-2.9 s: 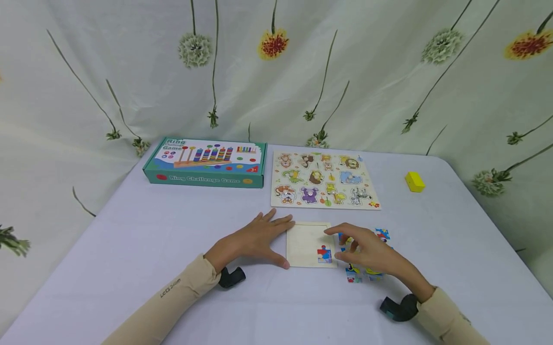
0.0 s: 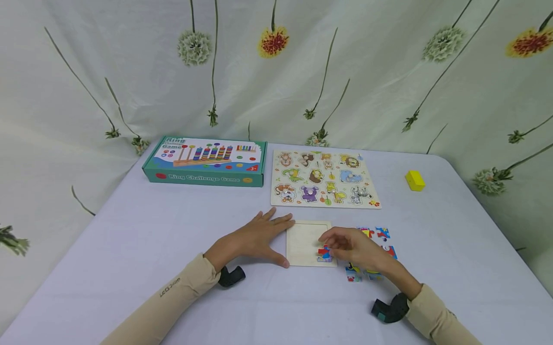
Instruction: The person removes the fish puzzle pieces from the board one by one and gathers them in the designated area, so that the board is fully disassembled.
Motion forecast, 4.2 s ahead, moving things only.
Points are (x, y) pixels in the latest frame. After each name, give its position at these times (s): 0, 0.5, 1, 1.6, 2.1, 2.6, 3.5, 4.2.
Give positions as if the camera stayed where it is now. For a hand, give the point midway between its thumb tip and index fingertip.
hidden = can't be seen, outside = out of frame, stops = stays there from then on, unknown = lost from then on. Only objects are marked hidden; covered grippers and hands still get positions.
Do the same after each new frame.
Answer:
red and blue jigsaw piece: (325, 254) (325, 253) (325, 249) (343, 250) (360, 250) (370, 253) (392, 267) (396, 272)
right hand: (313, 247) (315, 246) (317, 243) (332, 242) (350, 244) (361, 247) (382, 258) (385, 265)

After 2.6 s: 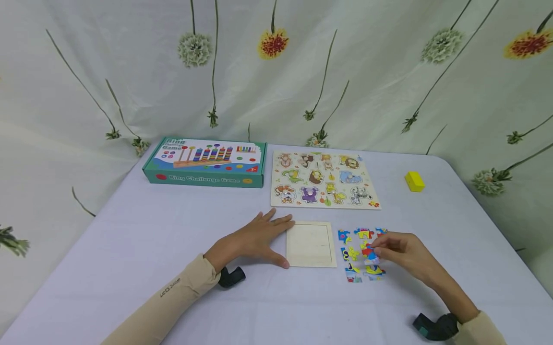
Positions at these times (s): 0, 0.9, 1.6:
red and blue jigsaw piece: (370, 254) (391, 268) (396, 273)
right hand: (360, 248) (381, 259) (385, 266)

